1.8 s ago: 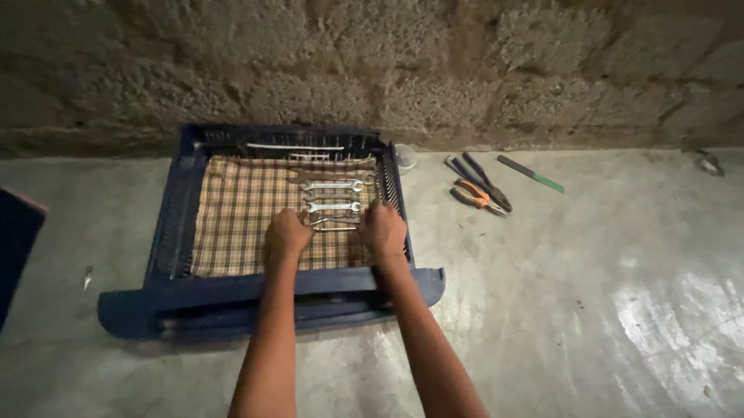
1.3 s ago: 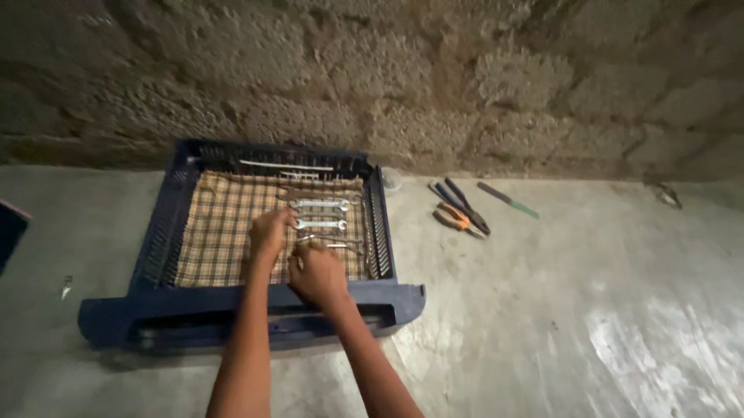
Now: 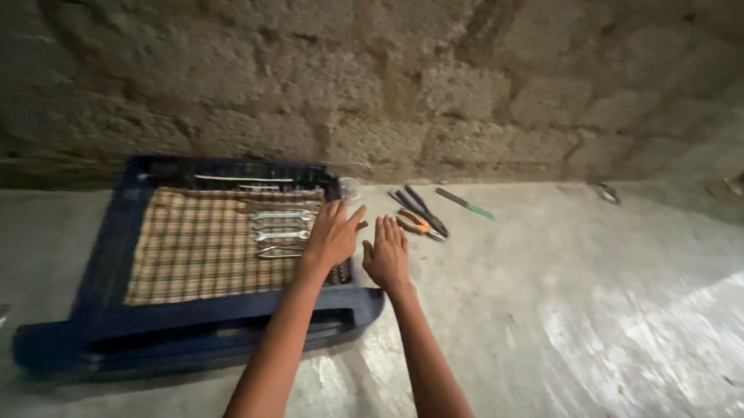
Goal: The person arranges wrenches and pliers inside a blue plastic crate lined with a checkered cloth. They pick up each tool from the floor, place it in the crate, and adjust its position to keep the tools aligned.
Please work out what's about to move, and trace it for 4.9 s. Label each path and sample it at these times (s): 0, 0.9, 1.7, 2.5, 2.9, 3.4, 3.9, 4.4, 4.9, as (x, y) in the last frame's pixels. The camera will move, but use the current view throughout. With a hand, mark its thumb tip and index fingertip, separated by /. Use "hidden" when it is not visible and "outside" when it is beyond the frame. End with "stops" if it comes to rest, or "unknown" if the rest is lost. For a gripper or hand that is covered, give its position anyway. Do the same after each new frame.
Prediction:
orange-handled needle-nose pliers: (421, 226) (421, 226) (421, 226) (421, 226) (421, 226) (422, 225) (417, 243) (415, 265) (417, 273)
small brown piece of sandpaper: (363, 225) (388, 262) (382, 273) (390, 266) (396, 265) (393, 262) hidden hidden hidden
left hand: (359, 227)/(364, 207) (383, 265)/(380, 264) (376, 277)/(377, 266) (391, 268)/(385, 263) (387, 271)/(381, 258) (389, 277)/(383, 268) (392, 277)/(386, 271) (397, 288)/(394, 282) (401, 298)/(402, 288)
right hand: (366, 245)/(382, 218) (384, 297)/(412, 276) (379, 304)/(413, 257) (388, 277)/(416, 243) (396, 275)/(418, 229) (408, 234)/(412, 226) (400, 264)/(410, 256) (405, 285)/(418, 269) (393, 309)/(412, 281)

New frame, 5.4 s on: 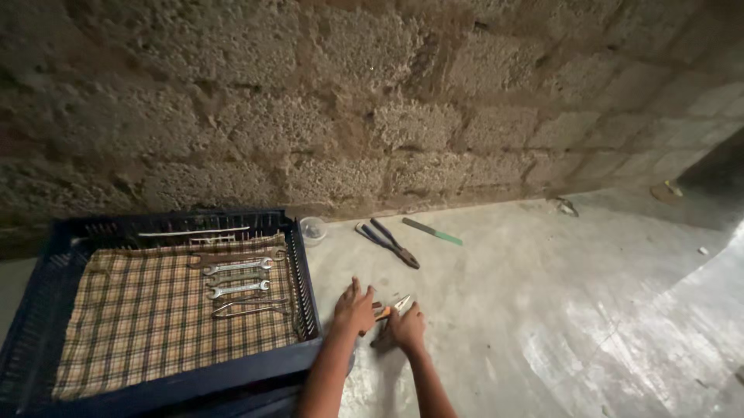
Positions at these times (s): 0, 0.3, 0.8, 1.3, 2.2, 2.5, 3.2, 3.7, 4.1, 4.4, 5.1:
orange-handled needle-nose pliers: (387, 312) (382, 312) (389, 361) stops
purple-handled combination pliers: (393, 245) (393, 245) (393, 245) (393, 244) (389, 273) (387, 293) (386, 312) (387, 315) (391, 294) (368, 277) (331, 292)
small brown piece of sandpaper: hidden hidden (377, 303) (379, 304) hidden hidden hidden hidden (396, 291) (337, 252) (287, 268)
left hand: (371, 315)/(369, 285) (380, 314)/(369, 286) (381, 303)/(375, 277) (376, 305)/(371, 283) (366, 315)/(364, 313) (378, 330)/(369, 326) (377, 348)/(372, 334) (380, 339)/(373, 332) (396, 293)/(387, 300) (339, 252)/(335, 257) (296, 268)/(292, 268)
right hand: (391, 307)/(418, 301) (391, 297)/(422, 286) (388, 297)/(420, 264) (388, 294)/(404, 250) (377, 308)/(387, 292) (382, 318)/(388, 314) (383, 334)/(394, 331) (382, 328)/(400, 332) (387, 304)/(397, 319) (382, 279)/(373, 302) (337, 279)/(348, 288)

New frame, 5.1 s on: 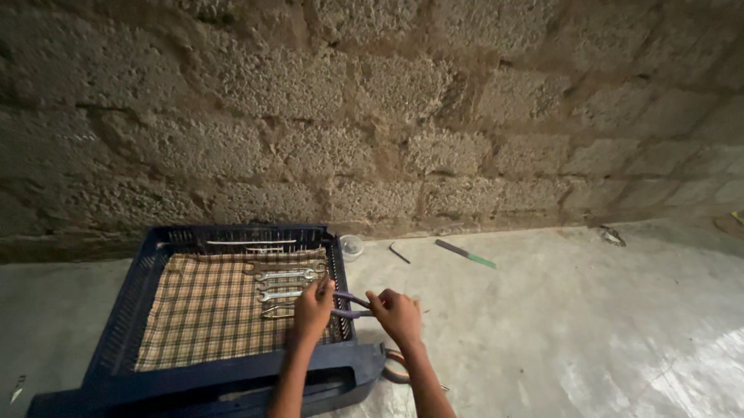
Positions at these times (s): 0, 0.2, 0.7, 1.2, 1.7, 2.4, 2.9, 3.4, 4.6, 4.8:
purple-handled combination pliers: (363, 307) (357, 306) (367, 311) (359, 307) (355, 304) stops
small brown piece of sandpaper: (324, 282) (328, 284) (334, 289) (386, 292) (360, 305) (362, 302) (383, 306) (390, 305) (379, 308) (380, 305)
left hand: (332, 283)/(330, 282) (337, 285)/(330, 290) (331, 297)/(325, 294) (327, 287)/(329, 297) (321, 286)/(326, 291) (315, 279)/(320, 286) stops
right hand: (369, 296)/(379, 306) (359, 283)/(364, 290) (327, 289)/(333, 289) (383, 294)/(380, 287) (349, 307)/(352, 304) (355, 307)/(359, 298) (377, 307)/(382, 302) (382, 309)/(392, 302) (373, 315)/(382, 307) (375, 308)/(380, 306)

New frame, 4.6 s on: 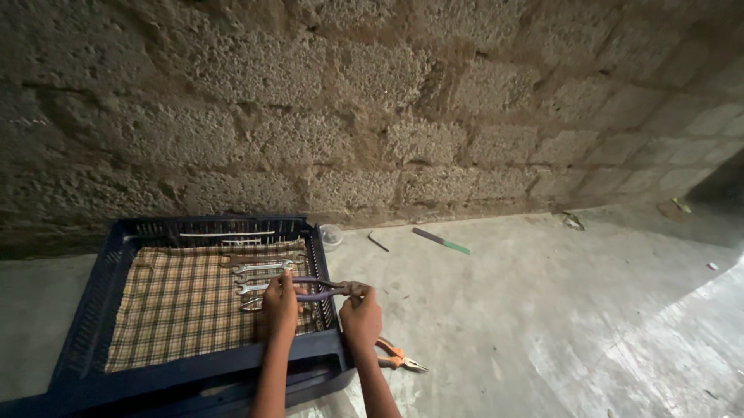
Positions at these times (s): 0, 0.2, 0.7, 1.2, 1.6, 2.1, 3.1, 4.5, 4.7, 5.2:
right hand: (351, 300)/(359, 292) (353, 293)/(358, 291) (350, 293)/(353, 281) (345, 291)/(344, 279) (363, 289)/(369, 281) (346, 297)/(349, 283) (345, 299)/(346, 277) (351, 294)/(354, 279) (341, 301)/(342, 286) (339, 299)/(341, 278)

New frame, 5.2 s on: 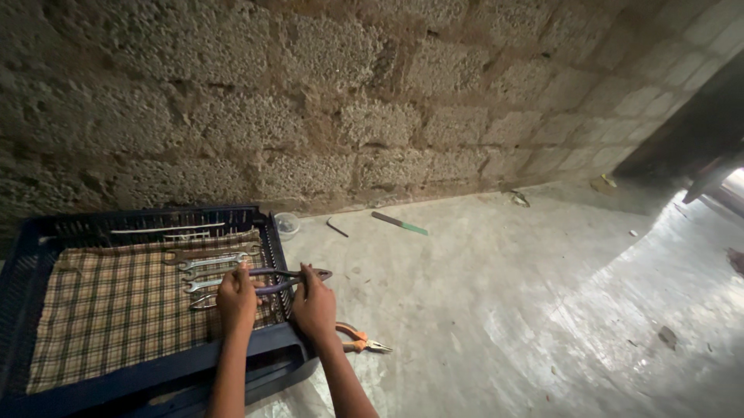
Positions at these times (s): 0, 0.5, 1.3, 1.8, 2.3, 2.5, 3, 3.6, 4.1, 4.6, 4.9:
right hand: (302, 285)/(303, 264) (307, 287)/(326, 265) (304, 277)/(312, 270) (308, 275)/(329, 260) (305, 291)/(318, 272) (305, 285)/(321, 263) (306, 285)/(318, 267) stops

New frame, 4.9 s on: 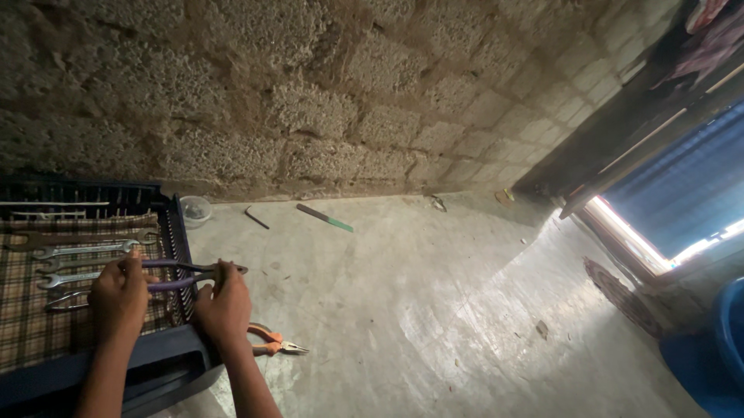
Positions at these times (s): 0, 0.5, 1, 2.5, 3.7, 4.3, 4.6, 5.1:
small brown piece of sandpaper: (220, 273) (227, 271) (220, 273) (234, 272) (240, 273) hidden hidden hidden
left hand: (137, 252)/(144, 265) (136, 250)/(144, 264) (136, 251)/(146, 266) (142, 251)/(154, 266) (124, 253)/(144, 260) (129, 252)/(152, 278) (130, 260)/(155, 278) (133, 260)/(163, 266)
right hand: (208, 288)/(223, 264) (214, 279)/(235, 254) (209, 284)/(218, 264) (229, 277)/(235, 262) (242, 280)/(237, 266) (226, 281)/(215, 266) (219, 287)/(201, 276) (212, 286)/(200, 270)

